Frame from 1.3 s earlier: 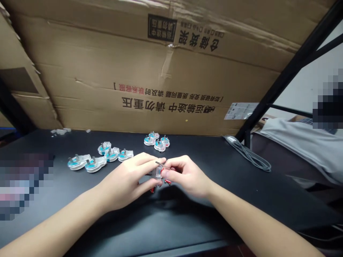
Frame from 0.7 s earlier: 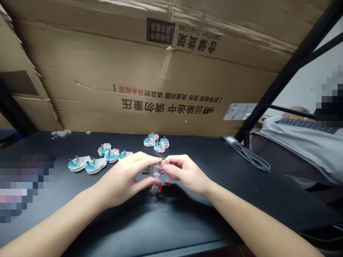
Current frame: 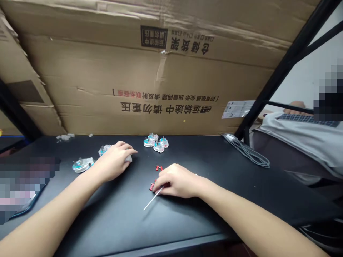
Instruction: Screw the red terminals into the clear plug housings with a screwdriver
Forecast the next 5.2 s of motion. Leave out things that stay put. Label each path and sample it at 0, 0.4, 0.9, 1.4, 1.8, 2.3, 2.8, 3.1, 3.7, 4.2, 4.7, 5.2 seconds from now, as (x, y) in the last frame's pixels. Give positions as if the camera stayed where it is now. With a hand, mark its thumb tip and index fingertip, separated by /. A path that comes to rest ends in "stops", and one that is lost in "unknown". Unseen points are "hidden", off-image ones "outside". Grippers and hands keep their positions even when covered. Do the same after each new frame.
purple-handled screwdriver: (162, 189) (161, 160) (169, 155) (171, 158) (170, 160) (170, 161) (172, 163) (179, 156) (178, 156) (178, 155) (177, 155) (177, 153)
clear and teal plug housing: (128, 157) (120, 148) stops
clear and teal plug housing: (148, 143) (150, 142) (147, 146) (139, 150) (141, 160) (141, 160) (148, 173) (145, 158) (141, 160) (141, 159) (139, 157) (138, 157)
left hand: (131, 160)/(137, 153) (151, 149)/(153, 141) (150, 149)/(150, 143) (144, 154)/(147, 143) (147, 157)/(155, 154) (150, 162)/(155, 154) (154, 162)/(156, 172) (151, 161)/(153, 156) (149, 164)/(152, 160) (149, 164)/(153, 155) stops
right hand: (157, 193)/(154, 196) (163, 163)/(159, 168) (168, 154)/(169, 163) (172, 157)/(171, 167) (171, 160)/(170, 170) (169, 162)/(171, 171) (171, 162)/(179, 172) (179, 148)/(175, 142) (178, 157)/(187, 140) (183, 149)/(185, 135) (183, 154)/(184, 141) (179, 155)/(174, 154)

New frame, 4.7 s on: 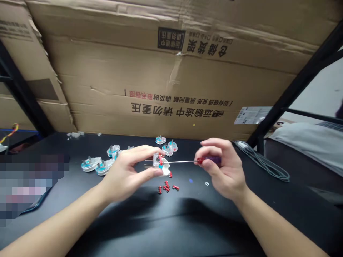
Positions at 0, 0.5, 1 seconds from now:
right hand: (199, 160)/(202, 146) (194, 162)/(189, 160) (192, 163)/(187, 161)

